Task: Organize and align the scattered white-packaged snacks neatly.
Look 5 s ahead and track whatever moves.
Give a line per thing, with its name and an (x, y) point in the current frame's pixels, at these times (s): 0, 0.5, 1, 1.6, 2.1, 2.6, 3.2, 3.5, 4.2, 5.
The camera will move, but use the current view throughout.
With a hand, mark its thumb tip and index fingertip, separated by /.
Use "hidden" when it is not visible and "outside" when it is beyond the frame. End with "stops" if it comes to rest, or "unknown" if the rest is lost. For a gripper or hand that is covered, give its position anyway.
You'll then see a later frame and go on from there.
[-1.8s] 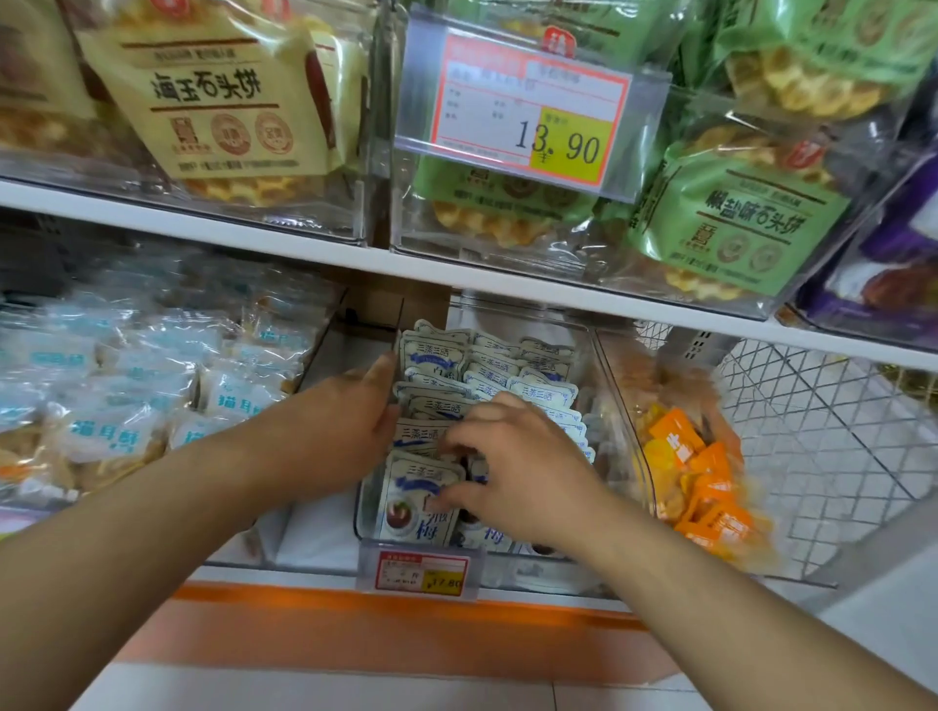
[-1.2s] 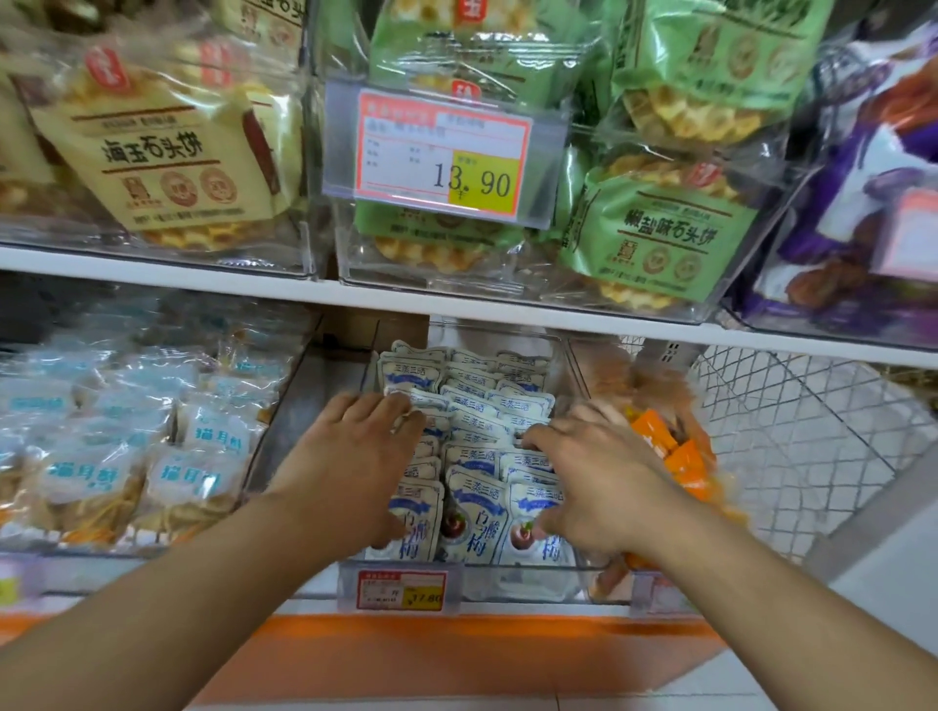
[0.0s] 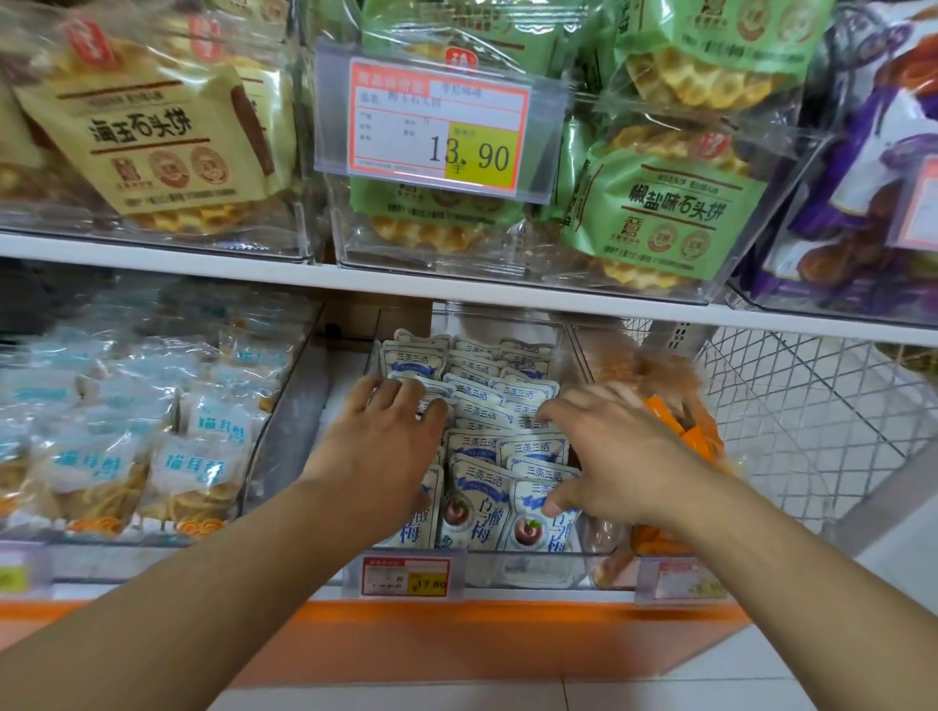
white and blue snack packet: (419, 513) (413, 533) (411, 527) (407, 525) (400, 524) (401, 522) (401, 518) (400, 517) (402, 515) (404, 530)
white and blue snack packet: (542, 516) (547, 516) (544, 518) (547, 537) stops
white and blue snack packet: hidden hidden hidden (484, 418) (463, 406) (468, 398) (462, 405) (465, 405) (470, 417) (478, 419)
left hand: (443, 488)/(445, 393) (487, 498)/(483, 423) (473, 484)/(467, 375) (468, 481)/(471, 376) (451, 475)/(459, 404) (451, 470)/(470, 394) (450, 467)/(475, 397) (449, 468)/(472, 395) (443, 471)/(460, 403) (470, 481)/(486, 416)
right hand: (533, 507)/(531, 411) (539, 503)/(578, 474) (540, 500)/(551, 455) (495, 443)/(493, 407) (475, 411)/(455, 403) (490, 411)/(462, 382) (487, 405)/(464, 400) (477, 387)/(470, 364) (492, 424)/(483, 416) (513, 445)/(523, 453)

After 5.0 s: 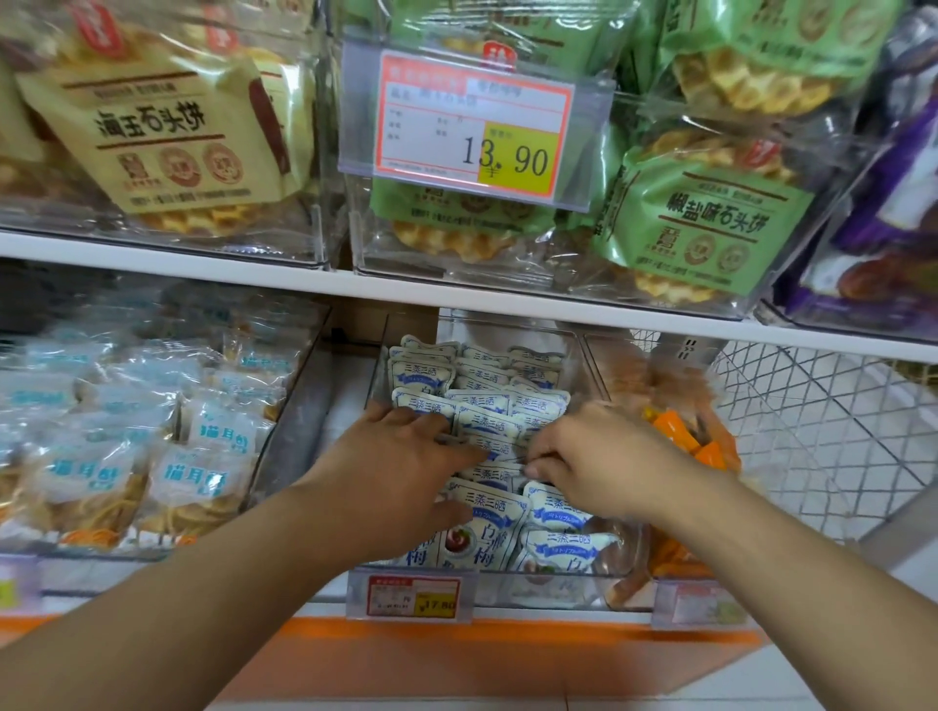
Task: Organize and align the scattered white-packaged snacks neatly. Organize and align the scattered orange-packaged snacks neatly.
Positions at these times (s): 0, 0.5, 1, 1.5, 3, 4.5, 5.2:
white and blue snack packet: (415, 551) (420, 550) hidden hidden (484, 531) stops
orange dried mango packet: hidden hidden hidden hidden (715, 526) (720, 517) (786, 489)
left hand: (482, 497)/(498, 428) (477, 486)/(477, 433) (501, 527)/(500, 433) (501, 520)/(489, 427) (683, 554)/(702, 474) (712, 520)/(707, 456) (789, 511)/(766, 462)
right hand: (525, 458)/(534, 466) (566, 469)/(582, 466) (557, 481)/(560, 473) (540, 463)/(541, 452) (758, 514)/(728, 488) (738, 483)/(752, 493) (835, 477)/(872, 475)

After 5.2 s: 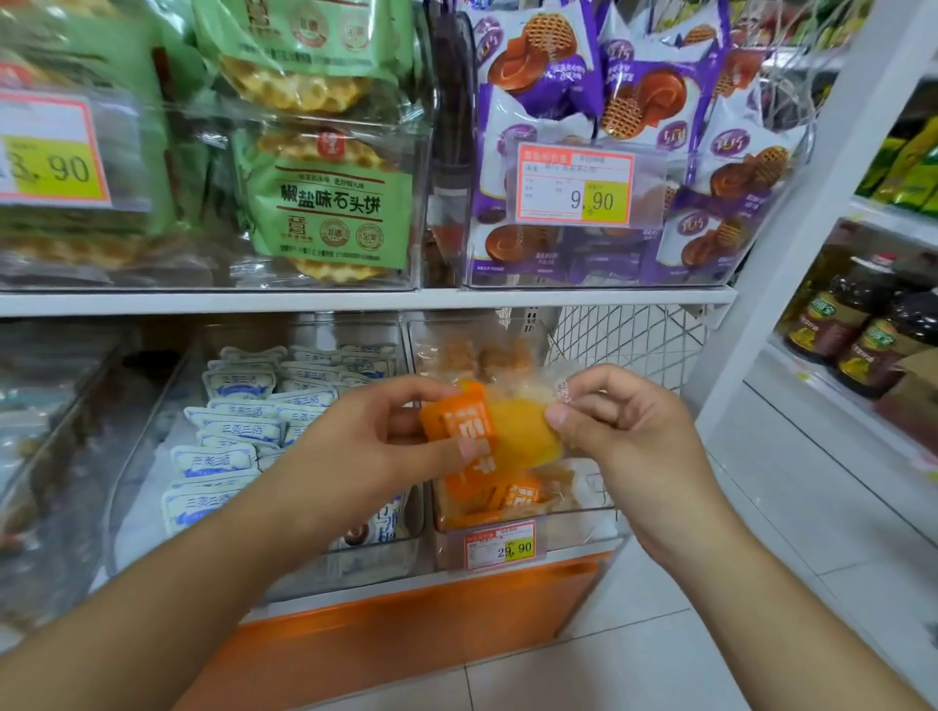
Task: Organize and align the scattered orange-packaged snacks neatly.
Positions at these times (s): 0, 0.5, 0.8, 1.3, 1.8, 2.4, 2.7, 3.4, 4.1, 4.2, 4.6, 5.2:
orange dried mango packet: (495, 431) (416, 439) (412, 448) (400, 439) (393, 433) (468, 442) (483, 463) (475, 499) hidden hidden hidden hidden
orange dried mango packet: hidden (503, 456) (501, 461) (500, 435) (453, 426) (496, 429) (504, 452) (497, 501) stops
orange dried mango packet: hidden hidden hidden hidden hidden hidden hidden (543, 472) (541, 481) (540, 478) (557, 478) (559, 495)
left hand: (477, 449)/(476, 411) (406, 430)/(395, 428) (404, 431)/(393, 429) (395, 420)/(397, 408) (419, 441)/(407, 405) (465, 451)/(471, 415) (475, 456)/(475, 428) (491, 493)/(482, 495) (465, 492)/(471, 495) (474, 486)/(476, 490) (477, 485)/(478, 488) (476, 497)/(478, 497)
right hand: (549, 414)/(563, 406) (525, 504)/(501, 477) (544, 509)/(516, 501) (549, 427)/(528, 417) (493, 449)/(506, 451) (494, 437)/(512, 366) (499, 465)/(531, 428) (563, 493)/(560, 494) (573, 504)/(553, 512) (574, 492)/(562, 498) (587, 495)/(575, 469) (579, 473)/(569, 486)

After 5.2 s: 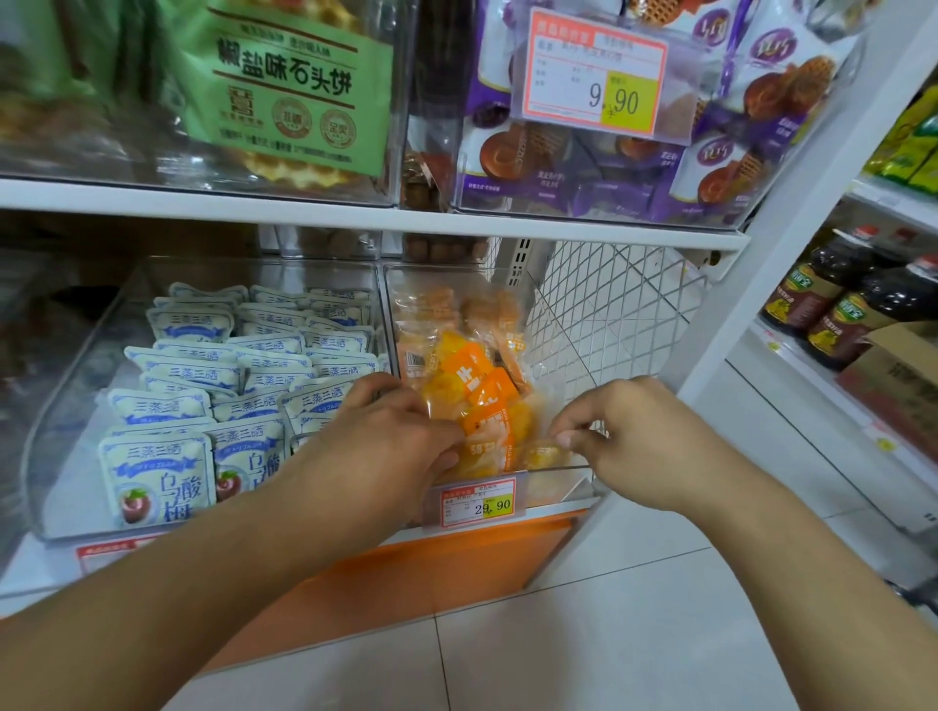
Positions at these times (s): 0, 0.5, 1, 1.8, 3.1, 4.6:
orange dried mango packet: hidden (495, 421) (495, 421) (510, 413) (525, 410) (534, 428)
left hand: (454, 452)/(456, 452) (453, 460)/(463, 454) (451, 456)/(463, 449) (455, 466)/(459, 458) (464, 489)/(462, 467) (463, 470)/(467, 442)
right hand: (563, 430)/(552, 443) (551, 425)/(523, 426) (576, 441)/(556, 426) (556, 428)/(533, 434) (565, 381)/(569, 377) (538, 413)/(533, 429)

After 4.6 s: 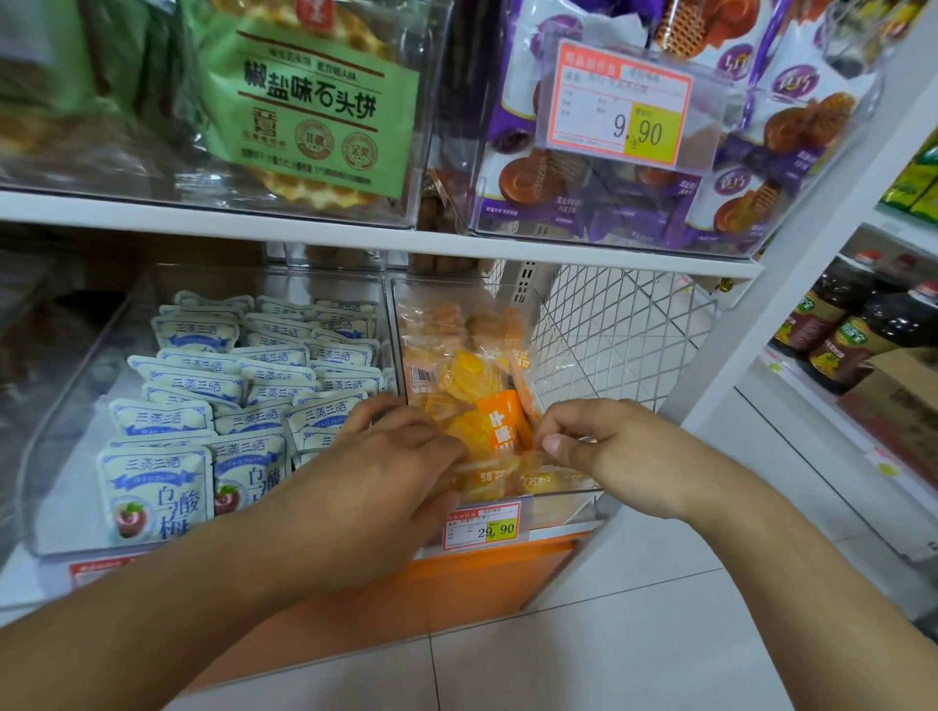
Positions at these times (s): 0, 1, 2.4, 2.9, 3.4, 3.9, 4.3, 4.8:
orange dried mango packet: (488, 428) (474, 379) (549, 389) (592, 380) (551, 451) stops
orange dried mango packet: hidden hidden hidden hidden (480, 430) (479, 426) (508, 380) (484, 380)
left hand: (470, 494)/(473, 464) (446, 380)/(459, 355) (499, 384)/(499, 398) (500, 449)/(496, 403) (477, 475)/(497, 453) (471, 484)/(504, 435) (484, 465)/(487, 402) (470, 381)/(484, 371)
right hand: (545, 436)/(540, 452) (539, 408)/(518, 389) (551, 406)/(545, 384) (617, 389)/(645, 359) (570, 453)/(550, 449) (481, 416)/(466, 414) (546, 348)/(533, 362) (521, 406)/(535, 388)

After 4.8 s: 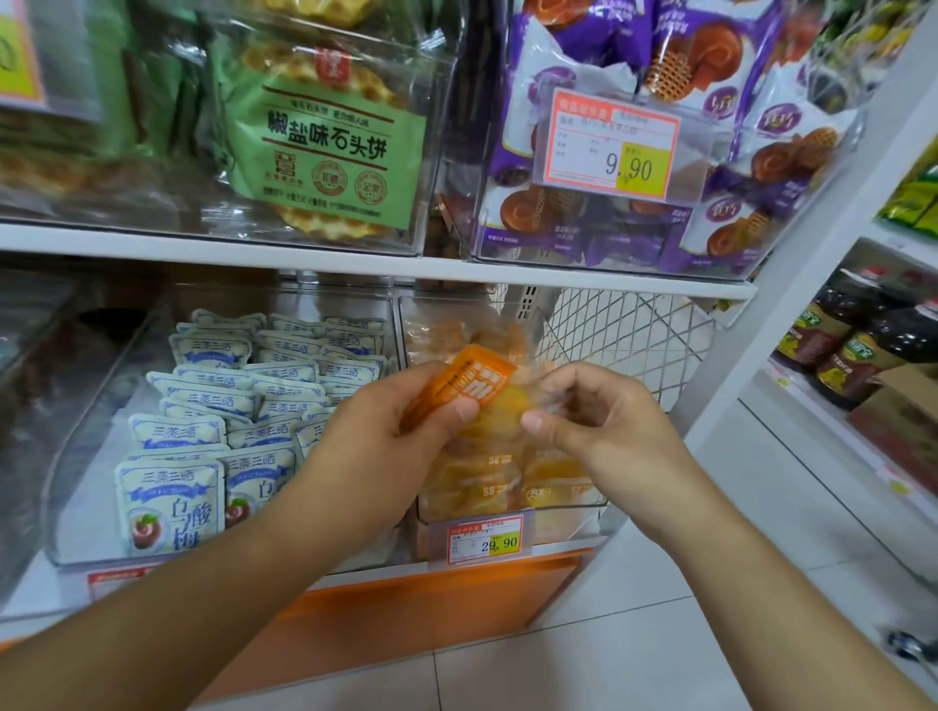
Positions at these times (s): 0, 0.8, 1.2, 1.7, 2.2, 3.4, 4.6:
orange dried mango packet: (487, 399) (470, 458) (466, 465) (473, 454) (484, 447) (484, 454) (485, 459)
orange dried mango packet: (548, 388) (548, 388) (548, 388) (552, 392) (531, 363) (561, 456) (543, 444)
left hand: (474, 399)/(487, 389) (426, 478)/(478, 433) (460, 490)/(502, 430) (472, 477)/(500, 402) (479, 444)/(490, 398) (479, 461)/(477, 399) (483, 497)/(495, 436)
right hand: (524, 423)/(537, 406) (491, 470)/(482, 437) (505, 455)/(466, 447) (561, 402)/(566, 384) (573, 371)/(574, 381) (580, 451)/(558, 442) (536, 409)/(521, 420)

